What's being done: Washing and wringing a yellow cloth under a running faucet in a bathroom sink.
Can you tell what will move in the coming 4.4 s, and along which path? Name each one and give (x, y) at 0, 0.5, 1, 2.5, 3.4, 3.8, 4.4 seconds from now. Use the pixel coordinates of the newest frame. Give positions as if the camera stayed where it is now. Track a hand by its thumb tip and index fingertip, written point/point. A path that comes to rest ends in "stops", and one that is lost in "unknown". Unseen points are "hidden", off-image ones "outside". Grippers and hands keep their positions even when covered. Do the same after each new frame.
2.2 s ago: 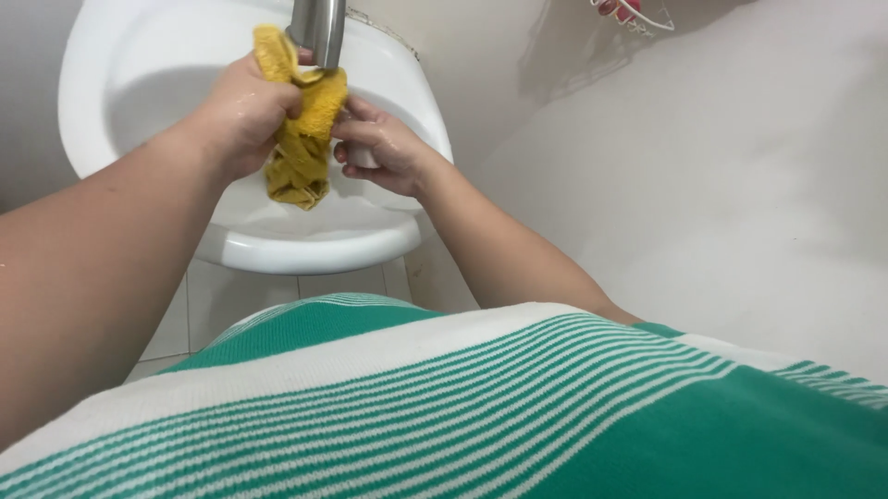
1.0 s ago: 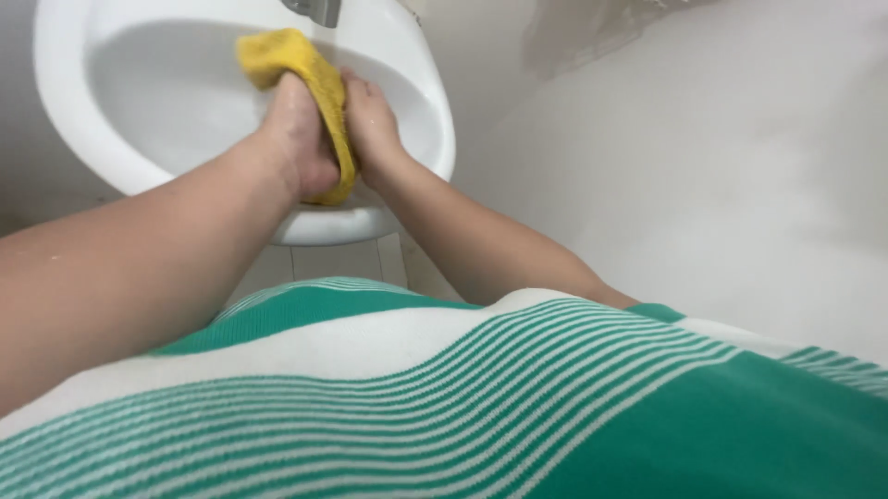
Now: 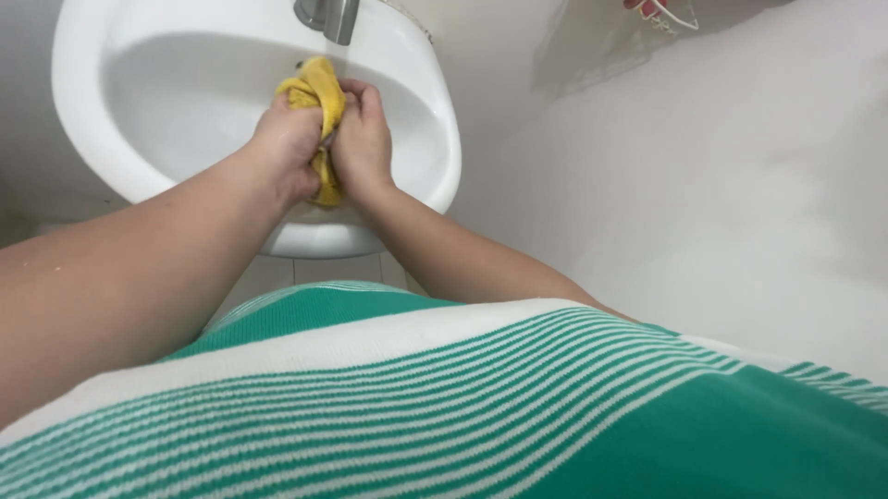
yellow cloth: (319, 104) (285, 124) (303, 103) (261, 109) (271, 109) (295, 126) (280, 103)
small white soap bar: hidden (322, 99) (356, 127) (305, 110) (307, 86) hidden hidden
left hand: (328, 98)/(336, 90) (288, 79)/(314, 89) (265, 28)/(317, 33) (332, 74)/(358, 112) (385, 97)/(387, 128) (363, 123)/(353, 141) (244, 47)/(310, 48)
right hand: (343, 92)/(334, 82) (306, 78)/(305, 81) (356, 92)/(339, 97) (291, 92)/(286, 60) (310, 78)/(305, 64) (356, 84)/(343, 95) (377, 36)/(362, 53)

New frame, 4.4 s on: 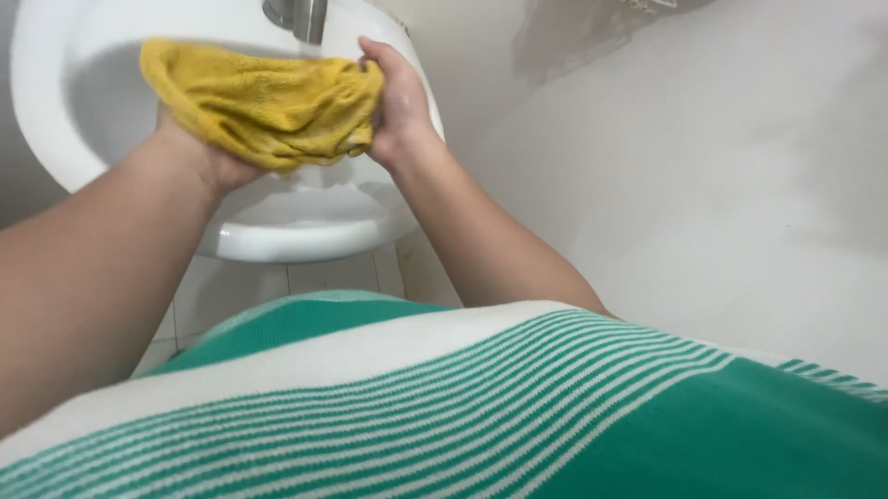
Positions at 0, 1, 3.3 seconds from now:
yellow cloth: (266, 108) (313, 132) (175, 102)
left hand: (227, 53)/(295, 51) (328, 68)/(318, 64) (82, 5)/(120, 31)
right hand: (364, 37)/(349, 55) (323, 81)/(308, 90) outside

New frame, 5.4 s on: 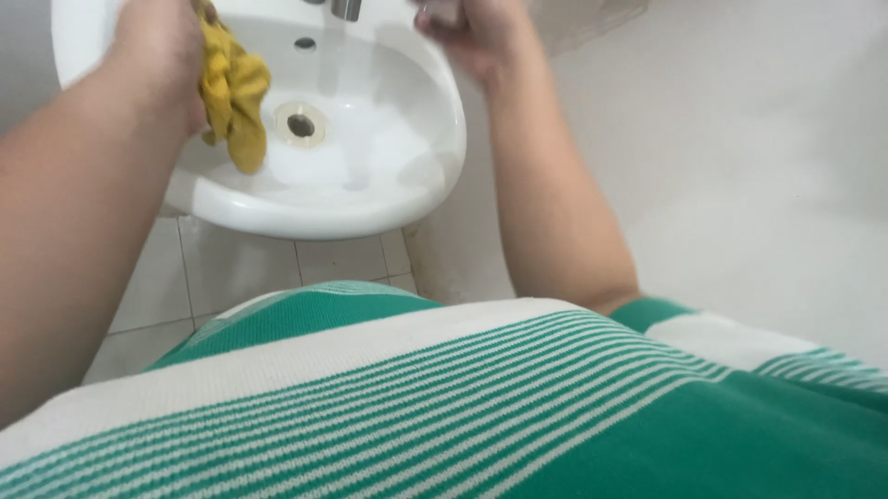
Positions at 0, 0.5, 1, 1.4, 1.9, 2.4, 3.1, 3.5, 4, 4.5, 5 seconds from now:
yellow cloth: (233, 90) (311, 139) (310, 139) (329, 120) (294, 108) (267, 131) (284, 140) (247, 131) (264, 176) (287, 135) (242, 121)
left hand: (213, 18)/(220, 33) (308, 75)/(281, 86) (308, 76)/(309, 91) (315, 24)/(331, 57) (277, 79)/(259, 86) (251, 26)/(252, 10) (294, 100)/(277, 112) (369, 106)/(340, 112) (288, 49)/(284, 50) (296, 31)/(270, 49) (369, 55)/(339, 71)

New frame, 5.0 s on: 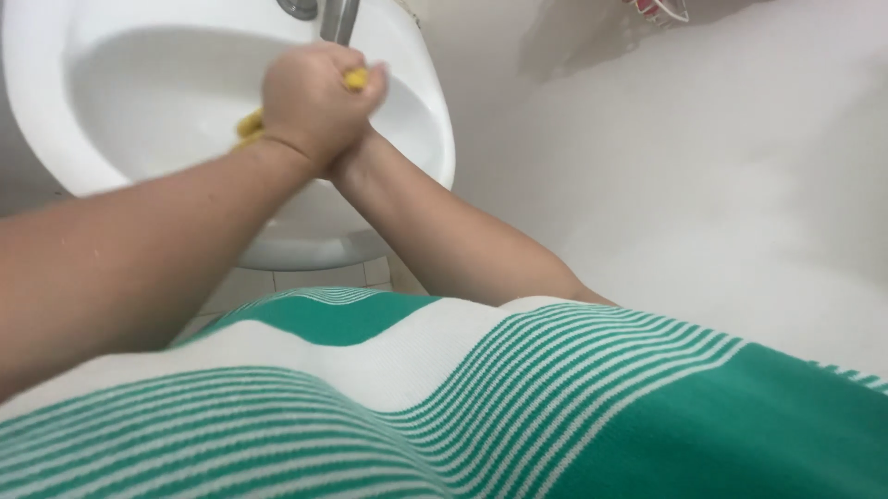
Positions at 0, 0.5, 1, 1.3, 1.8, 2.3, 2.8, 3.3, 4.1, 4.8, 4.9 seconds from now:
yellow cloth: (258, 128) (290, 171) (302, 158) (326, 143) (324, 160) (246, 139) (278, 149) (286, 150) (272, 137) (300, 150) (304, 138)
left hand: (386, 71)/(356, 85) (302, 66)/(293, 60) (343, 64)/(325, 76) (349, 88)/(299, 72) (329, 104)/(308, 93) (358, 91)/(342, 94) (269, 48)/(257, 56) (293, 18)/(268, 37) (263, 26)/(255, 37) (285, 44)/(271, 55) (313, 103)/(296, 93)
right hand: (302, 69)/(265, 93) (303, 83)/(269, 88) (314, 113)/(331, 68) (341, 81)/(329, 69) (331, 99)/(329, 109) (297, 88)/(269, 93) (289, 61)/(259, 75) (283, 104)/(291, 66) (269, 63)/(235, 68) (298, 96)/(293, 106) (321, 89)/(306, 96)

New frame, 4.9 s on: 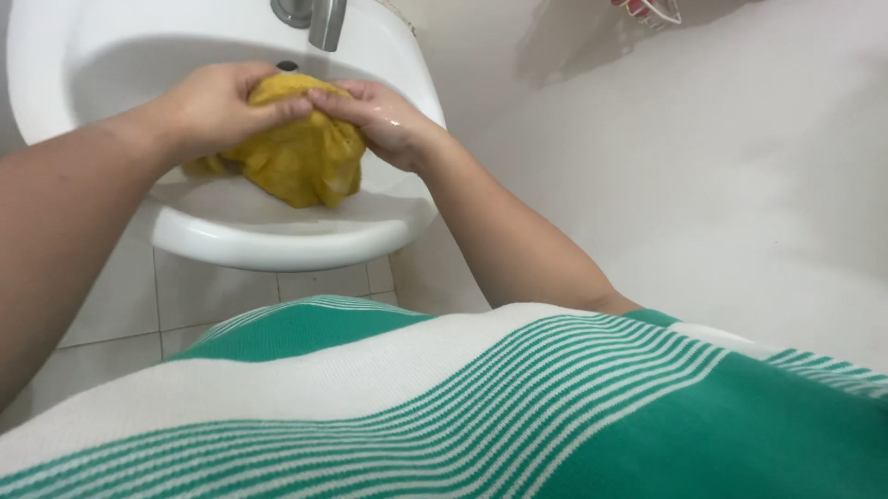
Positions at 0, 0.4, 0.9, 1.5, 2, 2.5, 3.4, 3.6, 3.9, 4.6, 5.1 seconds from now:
yellow cloth: (298, 146) (266, 141) (230, 135) (278, 131) (311, 139) (257, 168) (310, 127) (329, 90) (285, 150) (319, 131) (298, 175)
left hand: (307, 111)/(290, 101) (372, 104)/(367, 97) (340, 86)/(332, 81) (253, 21)/(244, 38) (312, 79)/(310, 71) (310, 74)/(297, 61) (295, 123)/(286, 110) (371, 91)/(355, 93) (301, 43)/(289, 42) (299, 146)/(277, 117) (344, 82)/(320, 77)
right hand: (315, 97)/(301, 104) (327, 81)/(301, 95) (296, 74)/(267, 90) (333, 58)/(297, 69) (345, 66)/(296, 85) (288, 84)/(254, 94) (391, 54)/(368, 43) (332, 84)/(301, 91) (279, 82)/(247, 93) (343, 99)/(337, 107) (308, 64)/(272, 87)

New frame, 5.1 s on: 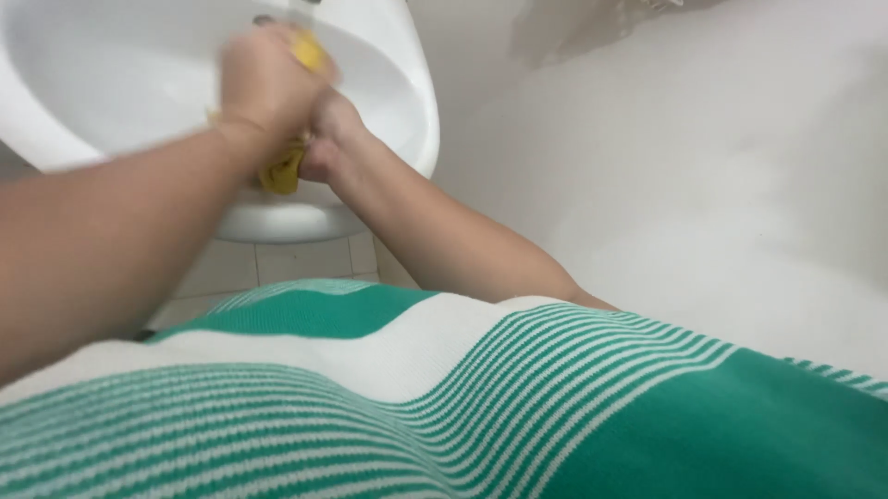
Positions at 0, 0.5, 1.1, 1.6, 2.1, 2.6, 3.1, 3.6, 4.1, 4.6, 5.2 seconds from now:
yellow cloth: (283, 159) (277, 122) (315, 85) (273, 120) (274, 108) (277, 87) (271, 99) (322, 109) (283, 143) (280, 115) (315, 131)
left hand: (332, 62)/(306, 56) (274, 27)/(245, 33) (300, 74)/(295, 70) (283, 47)/(264, 42) (249, 55)/(209, 46) (261, 11)/(258, 27) (326, 53)/(314, 62) (285, 57)/(273, 52) (279, 13)/(263, 23) outside/(249, 7) (352, 54)/(319, 44)
right hand: (293, 42)/(254, 65) (282, 66)/(248, 77) (366, 30)/(313, 40) (287, 78)/(258, 80) (323, 54)/(281, 72) (385, 42)/(348, 53) (380, 86)/(364, 81) (394, 51)/(355, 58) (275, 45)/(248, 48) (296, 61)/(295, 76) (347, 42)/(291, 56)

